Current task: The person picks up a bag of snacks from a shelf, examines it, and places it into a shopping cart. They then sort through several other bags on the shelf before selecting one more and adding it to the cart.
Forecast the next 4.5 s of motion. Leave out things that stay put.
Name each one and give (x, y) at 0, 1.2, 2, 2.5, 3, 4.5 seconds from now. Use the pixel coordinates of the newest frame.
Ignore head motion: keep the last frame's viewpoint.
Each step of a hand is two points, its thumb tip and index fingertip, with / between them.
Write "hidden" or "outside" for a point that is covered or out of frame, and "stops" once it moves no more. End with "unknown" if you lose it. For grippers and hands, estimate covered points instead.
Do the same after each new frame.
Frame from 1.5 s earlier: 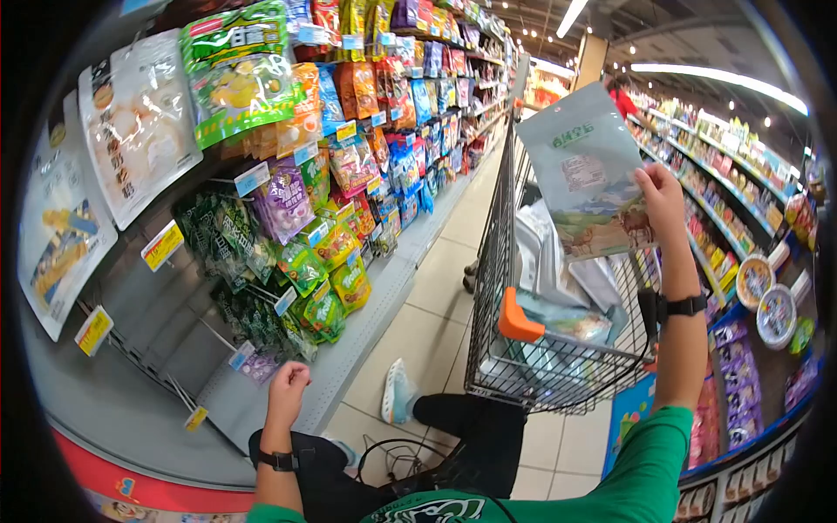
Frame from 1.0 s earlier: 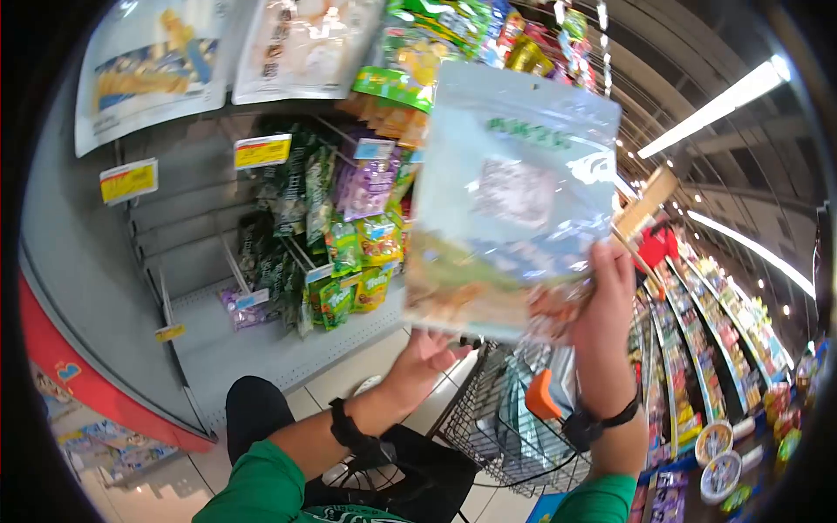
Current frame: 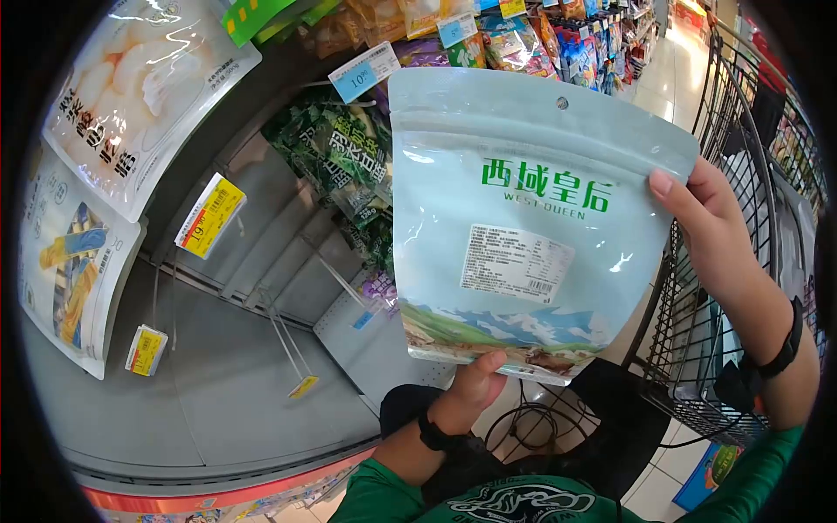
light blue West Queen snack pouch: (526, 233) (533, 240) (532, 224) (538, 222) (540, 220) (540, 228)
right hand: (655, 175)/(633, 168) (665, 175)/(641, 179) (629, 245)/(608, 210) (629, 262)/(611, 207) unknown

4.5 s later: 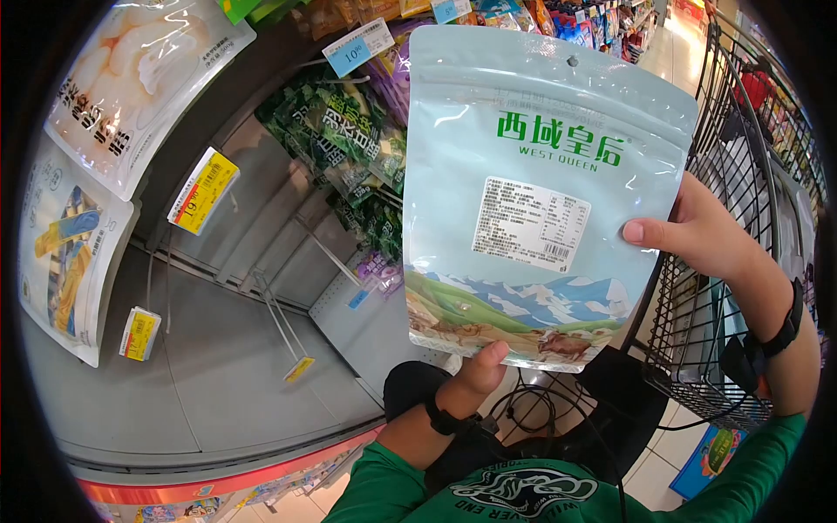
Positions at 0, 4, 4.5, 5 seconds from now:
right hand: (628, 232)/(608, 186) (627, 230)/(615, 195) (630, 210)/(618, 186) (642, 174)/(629, 158)

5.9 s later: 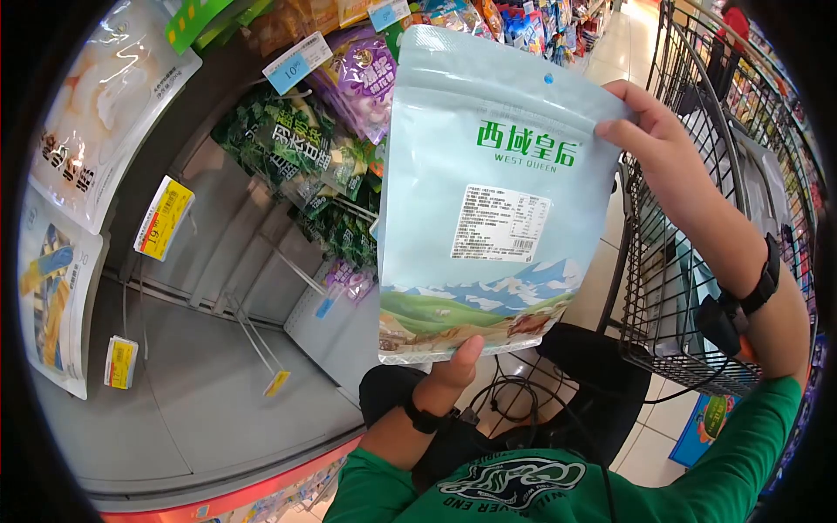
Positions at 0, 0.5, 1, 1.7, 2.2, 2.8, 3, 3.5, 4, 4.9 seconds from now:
light blue West Queen snack pouch: (494, 199) (491, 205) (549, 253) (533, 230) (501, 210) (496, 216) (497, 218) (490, 223) stops
left hand: (480, 341)/(489, 293) (485, 335)/(477, 297) (460, 317)/(442, 277) (447, 286)/(466, 255) (430, 263)/(469, 244) (445, 301)/(451, 265) (453, 316)/(455, 273) (450, 326)/(459, 275) (416, 319)/(442, 271) (388, 293)/(418, 251)
right hand: (603, 128)/(589, 108) (609, 136)/(589, 77) (623, 106)/(614, 141) (607, 176)/(605, 140) (579, 154)/(561, 97) (586, 136)/(578, 122) (590, 132)/(583, 118) (593, 132)/(585, 120) (593, 133)/(584, 119) (594, 138)/(594, 134)

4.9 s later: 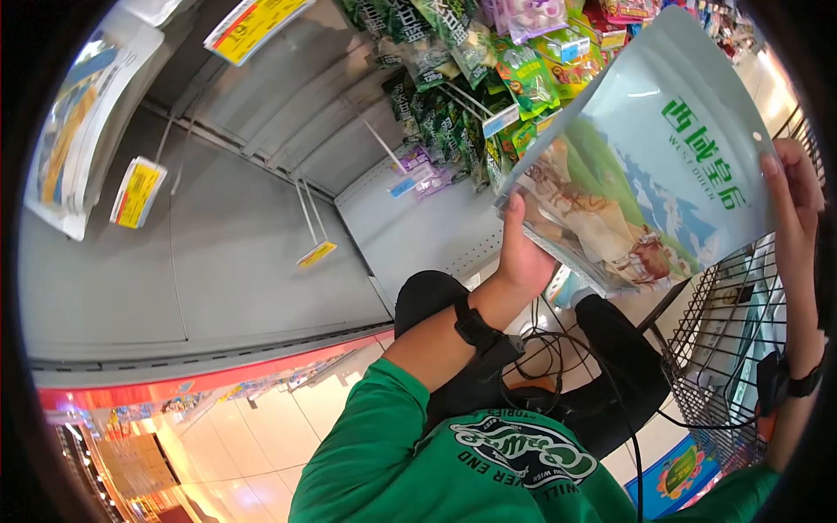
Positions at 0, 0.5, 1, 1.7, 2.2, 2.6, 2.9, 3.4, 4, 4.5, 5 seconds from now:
light blue West Queen snack pouch: (643, 170) (667, 255) (639, 295) (656, 298) (633, 270) (615, 283) (622, 288) (631, 296) (631, 292) (628, 284) (625, 284)
left hand: (511, 192)/(549, 163) (532, 207)/(521, 171) (591, 265)/(584, 254) (647, 291)/(647, 282) (586, 239)/(572, 238) (573, 260)/(560, 257) (584, 264)/(572, 259) unknown
right hand: (763, 157)/(760, 153) (727, 227)/(734, 220) (703, 267)/(707, 255) (682, 302)/(688, 285) (705, 270)/(712, 253) (688, 287)/(692, 269) (691, 289)/(690, 272) (686, 294)/(686, 280) (690, 294)/(685, 274) (696, 289)/(696, 271) (697, 290)/(702, 272)

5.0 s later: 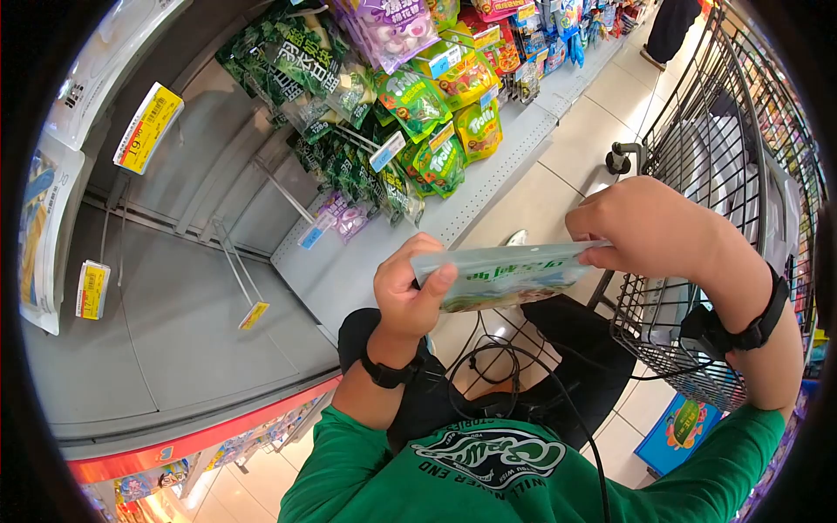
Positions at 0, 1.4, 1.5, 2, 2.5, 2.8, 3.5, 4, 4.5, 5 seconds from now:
light blue West Queen snack pouch: (510, 276) (505, 275) (509, 277) (514, 282) (510, 284) (510, 284) (525, 292) (538, 289) (522, 290) (520, 291)
right hand: (598, 258)/(599, 238) (612, 253)/(614, 237) (610, 256)/(614, 240) (603, 262)/(611, 245) (592, 271)/(596, 253) (594, 274)/(604, 254) (593, 278)/(595, 264) (595, 278)/(595, 261) (585, 281)/(592, 265) (588, 276)/(592, 256)

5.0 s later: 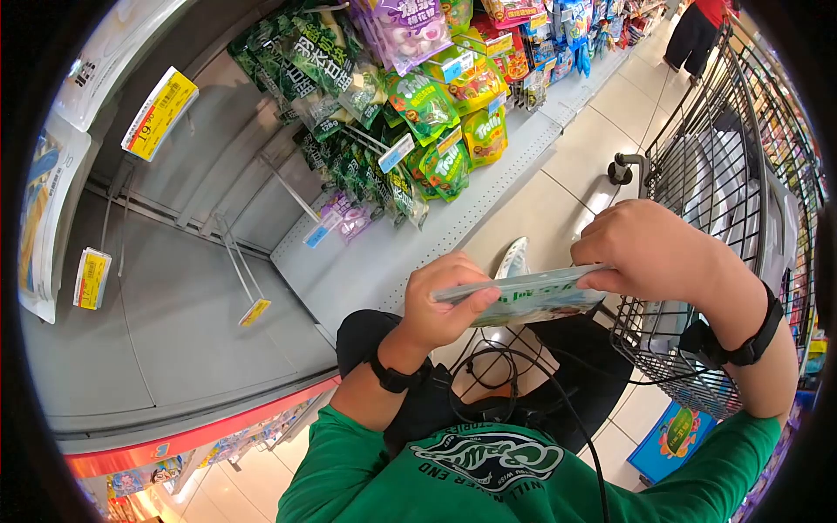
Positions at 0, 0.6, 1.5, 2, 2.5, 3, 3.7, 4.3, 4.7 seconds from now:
light blue West Queen snack pouch: (530, 297) (524, 281) (502, 294) (440, 265) (369, 273) (349, 257) (350, 259) (332, 240) (344, 240)
left hand: (495, 292)/(485, 290) (486, 281)/(477, 281) (456, 290)/(447, 289) (418, 268)/(413, 268) (346, 265)/(345, 259) (321, 253)/(321, 251) (319, 251)/(319, 248) (304, 249)/(298, 248) (310, 249)/(310, 246)
right hand: (596, 284)/(600, 264) (608, 271)/(609, 255) (598, 271)/(592, 258) (604, 262)/(603, 245) (602, 259)/(601, 243) (608, 260)/(606, 243) stops

